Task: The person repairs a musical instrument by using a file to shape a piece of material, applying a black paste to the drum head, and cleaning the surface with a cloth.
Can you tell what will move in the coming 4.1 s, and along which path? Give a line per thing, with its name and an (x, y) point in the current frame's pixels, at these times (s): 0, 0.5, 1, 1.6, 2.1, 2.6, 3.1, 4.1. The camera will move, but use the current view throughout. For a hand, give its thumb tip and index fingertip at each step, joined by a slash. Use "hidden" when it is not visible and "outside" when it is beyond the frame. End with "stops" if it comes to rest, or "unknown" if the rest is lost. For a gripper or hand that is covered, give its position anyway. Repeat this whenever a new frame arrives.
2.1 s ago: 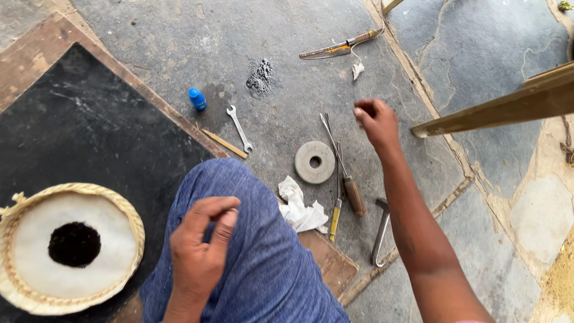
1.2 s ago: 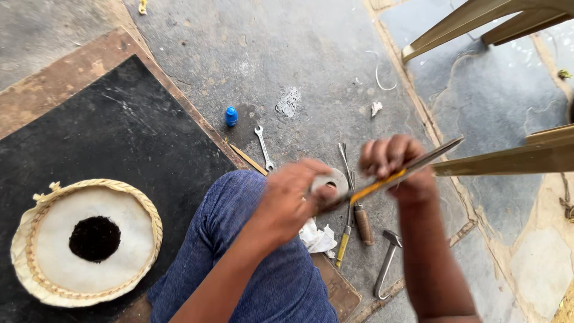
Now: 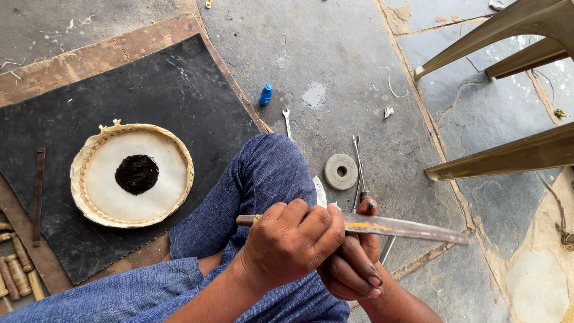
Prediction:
wooden-handled file with yellow blade: (352, 223) (341, 212) (327, 200) (334, 228) (328, 226) (330, 226) (337, 234) (322, 201)
left hand: (331, 224)/(333, 209) (322, 216)/(323, 200) (313, 211)/(314, 197) (313, 233)/(314, 212) (312, 234)/(312, 215) (321, 232)/(317, 215) (318, 234)/(319, 216) (309, 207)/(312, 189)
right hand: (372, 207)/(375, 289) (364, 218)/(372, 297) (373, 279)/outside (363, 204)/(351, 280) (360, 210)/(348, 288) (358, 201)/(351, 280) (363, 191)/(358, 282) (366, 225)/(363, 309)

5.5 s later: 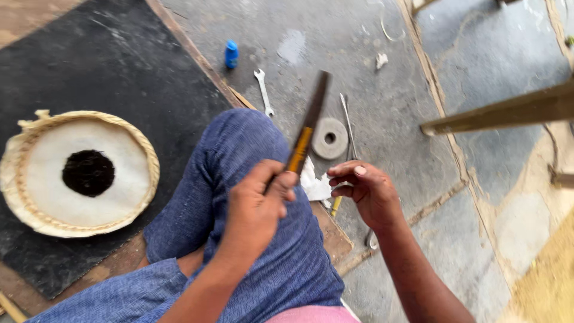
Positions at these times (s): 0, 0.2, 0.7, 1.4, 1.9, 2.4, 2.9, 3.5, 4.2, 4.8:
wooden-handled file with yellow blade: (300, 148) (255, 143) (235, 140) (223, 83) (232, 76) (216, 68) (211, 54) stops
left hand: (294, 175)/(296, 177) (254, 173)/(257, 177) (239, 171)/(240, 177) (217, 81)/(217, 76) (229, 85)/(227, 70) (192, 99)/(180, 79) outside (37, 160)/outside (45, 163)/outside (52, 161)/outside
right hand: (365, 172)/(345, 174) (351, 209)/(355, 191) (346, 232)/(336, 236) (283, 54)/(288, 33) (294, 32)/(298, 33) (303, 36)/(298, 31) (216, 18)/(197, 6) (89, 160)/(70, 134) (79, 155)/(62, 139) (77, 155)/(58, 143)

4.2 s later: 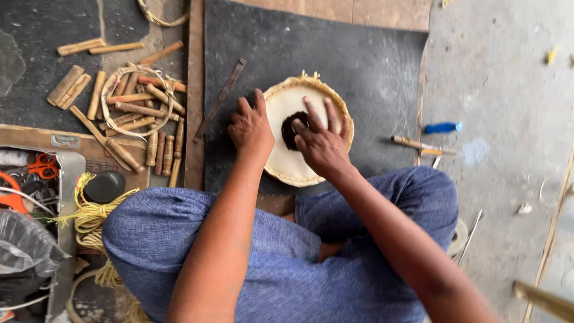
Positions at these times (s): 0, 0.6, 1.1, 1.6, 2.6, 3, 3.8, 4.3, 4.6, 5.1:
right hand: (296, 142)/(293, 123) (295, 142)/(290, 124) (297, 137)/(292, 117) (302, 132)/(296, 115) (313, 152)/(308, 132) (308, 151)/(306, 131) (307, 153)/(304, 131) (296, 152)/(291, 132) (297, 151)/(291, 130) (308, 154)/(301, 132)

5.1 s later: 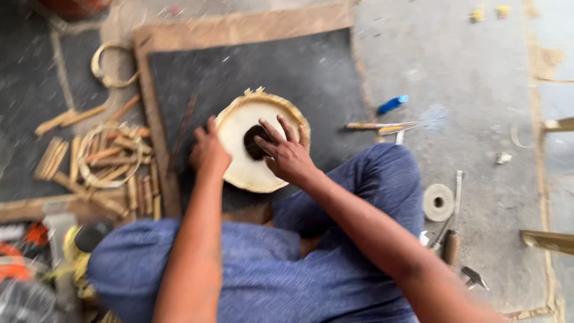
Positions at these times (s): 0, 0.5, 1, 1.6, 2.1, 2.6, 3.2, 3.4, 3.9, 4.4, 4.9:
white patterned cloth: (423, 240) (423, 240) (423, 240) hidden hidden hidden hidden (434, 238) (424, 219) (330, 234) (329, 275)
left hand: (226, 153)/(210, 117) (228, 142)/(205, 103) (228, 151)/(201, 118) (252, 136)/(220, 109) (266, 135)/(241, 114) (265, 142)/(244, 121) (272, 150)/(257, 129) (273, 164)/(262, 142) (377, 272)/(368, 219) (239, 249)/(256, 222) (341, 302)/(334, 287)
right hand: (270, 157)/(259, 139) (477, 211)/(469, 210) (460, 230)/(454, 236) (366, 170)/(365, 165) (355, 185)/(355, 180) (364, 184)/(363, 180) (430, 196)/(429, 193) (456, 200)/(455, 197) (476, 246)/(473, 233) (455, 217)/(452, 195) (348, 271)/(346, 263)

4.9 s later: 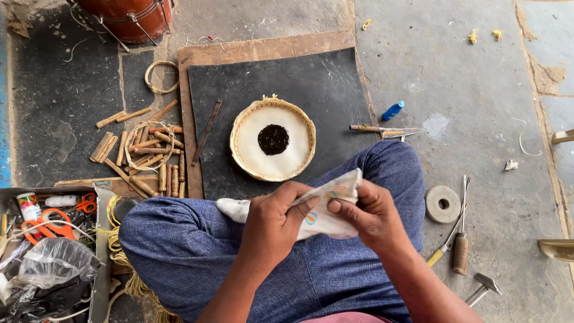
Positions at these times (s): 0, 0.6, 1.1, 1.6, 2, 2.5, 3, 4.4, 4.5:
white patterned cloth: (318, 208) (316, 217) (305, 224) (317, 227) (315, 232) (305, 228) (303, 229) (311, 222) (313, 224)
left hand: (318, 203)/(315, 198) (313, 212)/(315, 209) (290, 199)/(297, 201) (312, 212)/(306, 216) (319, 216)/(319, 220) (278, 221)/(285, 220) (279, 209)/(280, 219) (310, 216)/(312, 203) (309, 217)/(309, 211)
right hand: (335, 206)/(334, 202) (332, 212)/(339, 207) (332, 233)/(329, 217) (339, 231)/(344, 210) (326, 222)/(347, 228) (338, 224)/(338, 220) (339, 222)/(332, 216) (324, 216)/(322, 208) (330, 218)/(333, 216)

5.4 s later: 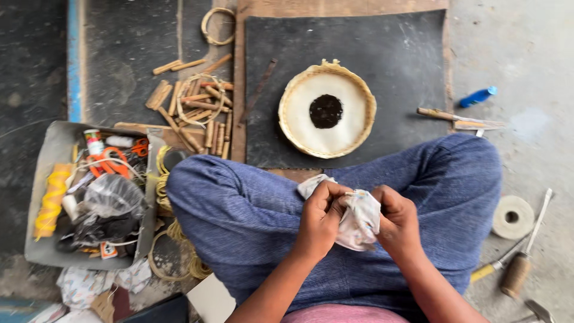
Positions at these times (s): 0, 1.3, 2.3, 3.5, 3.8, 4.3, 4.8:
white patterned cloth: (355, 215) (364, 207) (172, 286) stops
small metal nail clipper: hidden hidden hidden (67, 151) (142, 143) (318, 168) (303, 157)
left hand: (349, 197)/(352, 195) (385, 243)/(378, 211) (159, 271)/(146, 252) (59, 155)/(55, 156) (115, 134)/(113, 134) (322, 168)/(319, 163) (311, 158)/(306, 159)
right hand: (363, 206)/(369, 212) (381, 216)/(388, 215) (400, 171)/(395, 165) (388, 160)/(384, 159) (362, 169)/(356, 164) (327, 180)/(318, 177) (331, 193)/(322, 165)

